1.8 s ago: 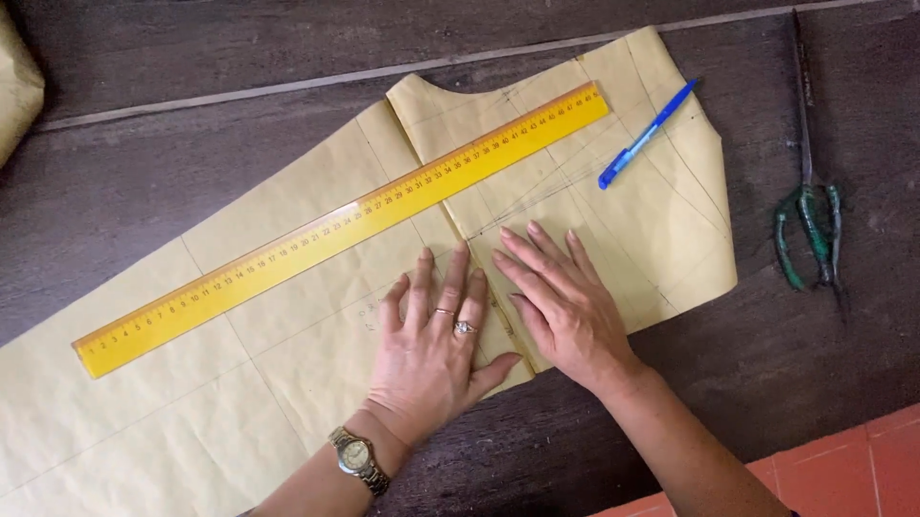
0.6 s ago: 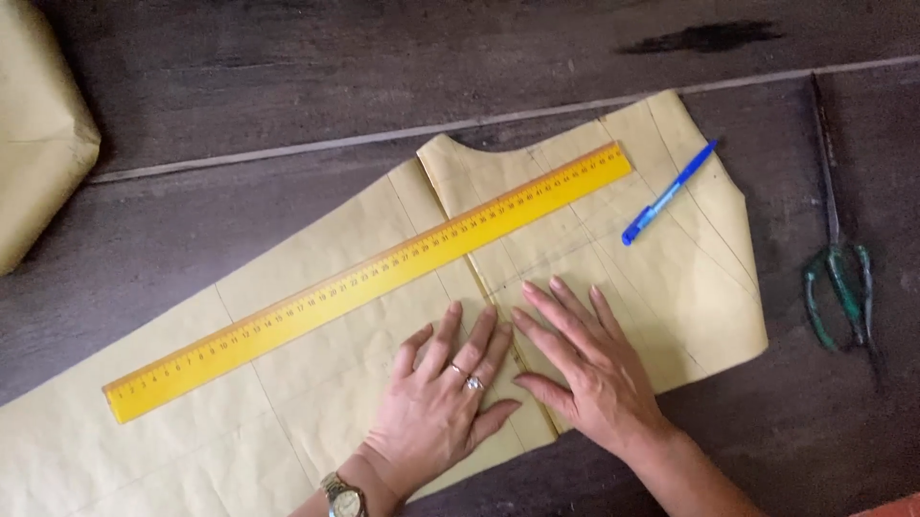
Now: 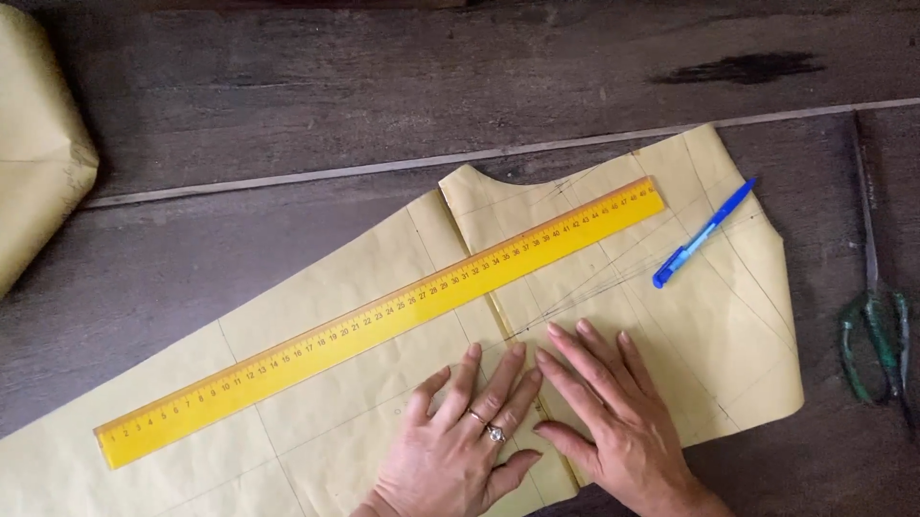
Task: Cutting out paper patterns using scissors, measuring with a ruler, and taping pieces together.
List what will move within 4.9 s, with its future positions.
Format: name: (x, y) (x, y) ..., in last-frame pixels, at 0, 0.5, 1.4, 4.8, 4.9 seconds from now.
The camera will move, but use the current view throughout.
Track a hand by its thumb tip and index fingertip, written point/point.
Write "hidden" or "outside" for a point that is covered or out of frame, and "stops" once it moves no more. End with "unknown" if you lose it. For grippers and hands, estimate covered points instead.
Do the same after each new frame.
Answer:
left hand: (545, 455)/(537, 371) (541, 454)/(541, 371) (543, 452)/(540, 372) (514, 379)/(532, 365) (531, 418)/(558, 378)
right hand: (531, 425)/(537, 353) (536, 418)/(539, 348) (533, 419)/(535, 346) (243, 252)/(185, 200) (252, 263)/(191, 201)

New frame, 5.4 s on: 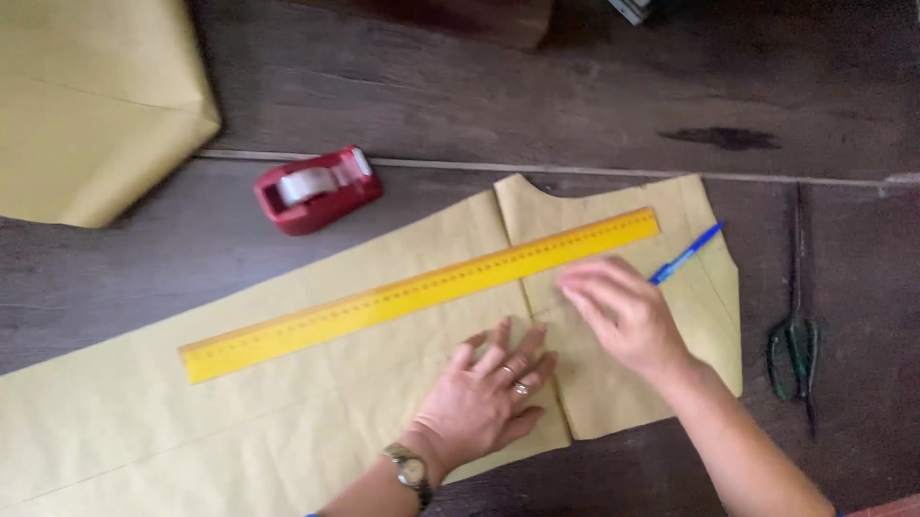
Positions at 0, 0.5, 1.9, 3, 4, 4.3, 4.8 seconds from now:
left hand: (543, 420)/(554, 359) (545, 417)/(557, 356) (594, 407)/(557, 395) (553, 365)/(551, 339) (563, 360)/(554, 321) stops
right hand: (565, 295)/(559, 284) (566, 315)/(550, 313) (556, 355)/(536, 327) (561, 350)/(540, 321) (558, 344)/(539, 305) stops

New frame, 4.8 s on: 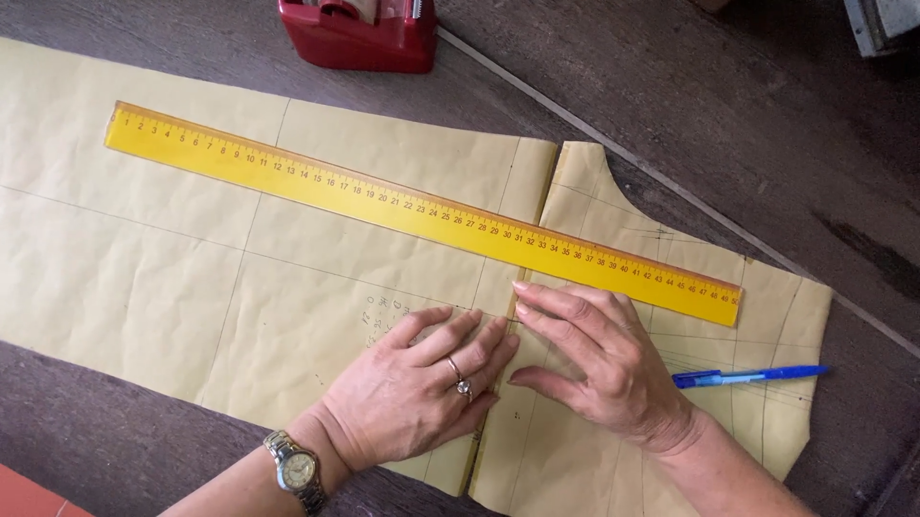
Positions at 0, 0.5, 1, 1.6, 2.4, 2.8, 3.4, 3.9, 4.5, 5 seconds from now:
left hand: (501, 396)/(516, 339) (496, 394)/(514, 337) (497, 389)/(518, 329) (491, 399)/(520, 332) (489, 400)/(515, 333) (490, 397)/(515, 333) (487, 401)/(516, 339) stops
right hand: (507, 372)/(517, 310) (540, 375)/(542, 337) (530, 368)/(535, 333) (536, 362)/(533, 332) (531, 364)/(528, 334) (526, 367)/(521, 327) stops

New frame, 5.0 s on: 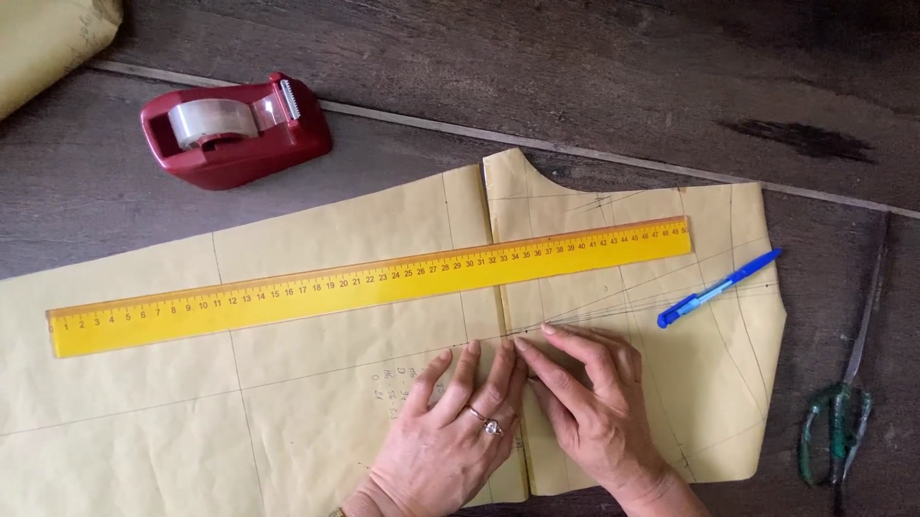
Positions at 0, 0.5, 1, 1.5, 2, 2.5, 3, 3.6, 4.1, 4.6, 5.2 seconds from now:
red tape dispenser: (236, 132) (236, 132) (236, 132) (236, 132) (236, 132) (236, 132) (236, 132) (236, 132) (236, 132) (236, 132) (204, 150)
right hand: (539, 370)/(522, 342) (527, 393)/(508, 333) (532, 376)/(519, 317) (516, 376)/(498, 324) (521, 371)/(498, 323) (543, 373)/(538, 322) (725, 312)/(714, 287) (358, 119)/(340, 106) (244, 121)/(260, 133) (254, 134)/(266, 137) (229, 133)/(258, 148)

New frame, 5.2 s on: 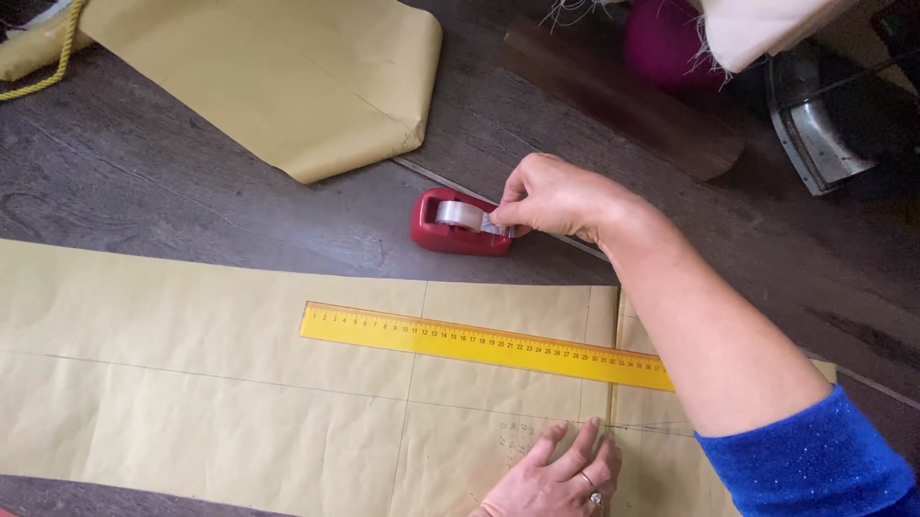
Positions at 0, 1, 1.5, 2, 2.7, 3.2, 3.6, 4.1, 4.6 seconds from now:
red tape dispenser: (461, 224) (426, 221) (422, 218) stops
piece of clear tape: hidden (467, 219) (471, 232) (478, 237) (475, 243) (478, 241) (492, 238) (688, 382) (650, 429)
left hand: (601, 490)/(615, 456) (598, 490)/(617, 460) (598, 503)/(616, 462) (599, 501)/(616, 460) (604, 505)/(615, 464) (609, 510)/(617, 464) (603, 513)/(616, 478) (604, 512)/(622, 460) (610, 505)/(626, 455)
right hand: (489, 221)/(502, 234) (481, 223)/(484, 230) (464, 224)/(472, 226) (471, 229)/(477, 230) (476, 245)/(476, 239) (479, 246)/(480, 238) (493, 242)/(493, 232) (710, 407)/(688, 384) (678, 425)/(644, 430)

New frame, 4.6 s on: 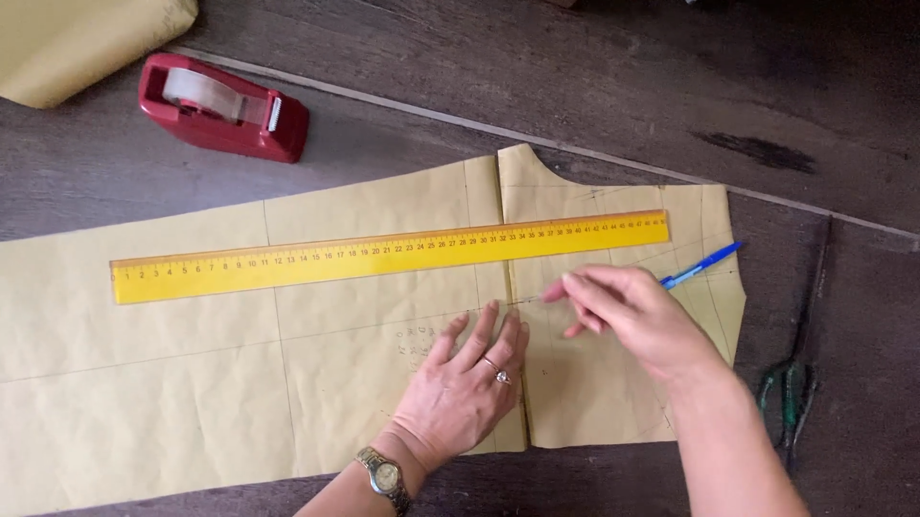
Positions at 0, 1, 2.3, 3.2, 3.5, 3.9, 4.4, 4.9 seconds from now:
piece of clear tape: (543, 296) (525, 308) (513, 305) (520, 310) (520, 309) (521, 309) (521, 315) (521, 317)
right hand: (567, 283)/(540, 298) (562, 315)/(523, 306) (557, 308)/(515, 308) (559, 308)/(519, 307) (560, 308)/(519, 306) (560, 307)/(516, 305) (565, 311)/(521, 311) (568, 312)/(519, 314)

